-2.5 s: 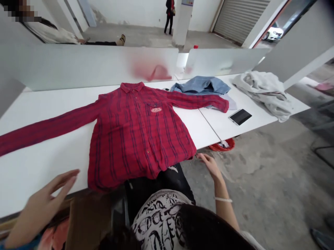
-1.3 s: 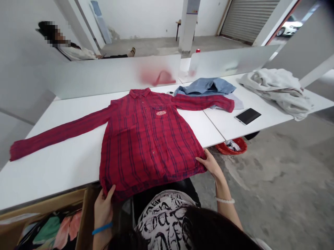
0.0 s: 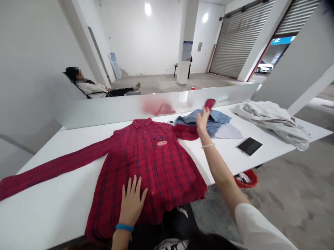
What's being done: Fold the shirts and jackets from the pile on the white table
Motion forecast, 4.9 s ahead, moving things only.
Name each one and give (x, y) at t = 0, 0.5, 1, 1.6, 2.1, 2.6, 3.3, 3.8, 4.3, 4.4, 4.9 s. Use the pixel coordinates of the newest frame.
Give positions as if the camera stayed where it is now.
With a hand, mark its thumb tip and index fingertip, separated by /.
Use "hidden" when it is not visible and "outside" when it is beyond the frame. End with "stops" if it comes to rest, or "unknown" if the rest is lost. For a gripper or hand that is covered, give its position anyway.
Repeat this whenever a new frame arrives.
red plaid shirt: (147, 165) (146, 170) (149, 171) (152, 171) (151, 170) stops
left hand: (143, 190)/(140, 179) (144, 191)/(141, 178) (130, 170)/(132, 167) (75, 165)/(75, 162) (47, 182)/(33, 182) (59, 143)/(53, 134) (121, 149)/(123, 144) (120, 139)/(119, 139) (114, 138)/(114, 135) (121, 140)/(122, 137) (120, 149)/(116, 154)
right hand: (197, 113)/(199, 106) (135, 151)/(134, 148) (163, 139)/(164, 134) (168, 138)/(169, 134) (159, 140)/(158, 135) (154, 142)/(154, 137) (164, 132)/(164, 129) (171, 140)/(171, 127) (166, 130)/(168, 123) (167, 131)/(167, 126) (165, 131)/(167, 130)

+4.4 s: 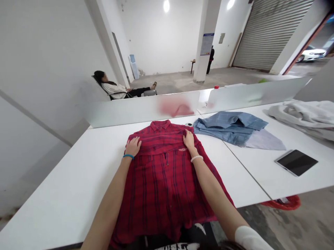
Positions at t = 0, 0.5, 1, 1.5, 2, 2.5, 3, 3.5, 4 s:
left hand: (139, 142)/(140, 138) (138, 151)/(134, 155) (144, 145)/(142, 139) (142, 145)/(140, 142) (136, 141)/(135, 136) (137, 139)/(137, 136) (141, 145)/(139, 145) (141, 149)/(138, 143) (116, 205)/(122, 195)
right hand: (185, 135)/(186, 129) (183, 135)/(186, 134) (176, 120)/(175, 119) (178, 117)/(177, 118) (179, 122)/(178, 122) (180, 123)/(181, 122) (181, 138)/(186, 137) (184, 134)/(185, 130) (205, 155)/(202, 149)

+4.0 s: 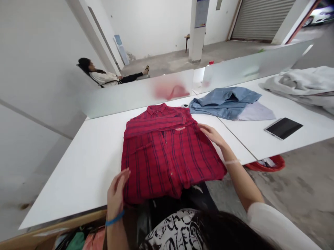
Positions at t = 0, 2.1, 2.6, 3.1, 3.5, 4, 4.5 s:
left hand: (123, 177)/(128, 170) (160, 124)/(162, 123) (157, 124)/(158, 124) (158, 126)/(158, 127) (159, 121)/(159, 122) (162, 125)/(162, 126) (164, 123)/(164, 126)
right hand: (200, 130)/(197, 126) (160, 121)/(159, 121) (161, 121)/(159, 120) (162, 120)/(161, 120) stops

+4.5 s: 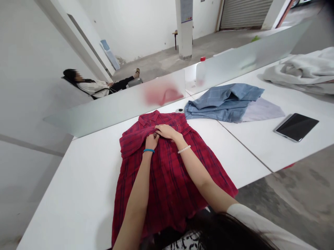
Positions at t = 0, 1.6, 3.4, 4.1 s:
red plaid shirt: (164, 168) (158, 175) (154, 152) (166, 175)
left hand: (158, 135)/(159, 137) (120, 191)/(117, 178) unknown
right hand: (156, 132)/(156, 131) (175, 140)/(171, 139) (169, 132)/(169, 126) (197, 178)/(192, 165)

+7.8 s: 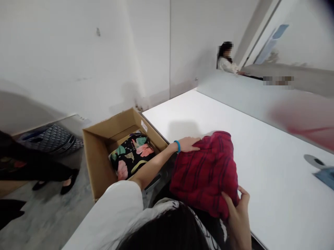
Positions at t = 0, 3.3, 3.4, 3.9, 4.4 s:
blue checked shirt: (327, 177) outside outside (255, 156) (249, 152)
left hand: (201, 150)/(201, 145) (243, 153)/(252, 163) (235, 133)/(235, 132) (209, 144)/(206, 134) (213, 148)/(213, 142)

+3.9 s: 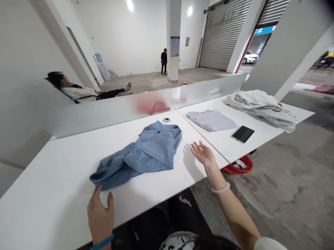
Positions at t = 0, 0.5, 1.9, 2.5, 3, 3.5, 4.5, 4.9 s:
blue checked shirt: (146, 153) (143, 153) (150, 169) (159, 163) (154, 166) (152, 164) (143, 164) (141, 168)
left hand: (111, 191)/(101, 183) (121, 185)/(116, 179) (125, 211)/(128, 201) (135, 145)/(133, 140) (102, 155)/(101, 155) (43, 186)/(38, 182) unknown
right hand: (197, 143)/(196, 141) (168, 164)/(164, 156) (184, 159)/(181, 151) (171, 210)/(162, 201) (168, 141)/(167, 140) (203, 119)/(202, 116) (168, 206)/(168, 209) (164, 160)/(160, 155)

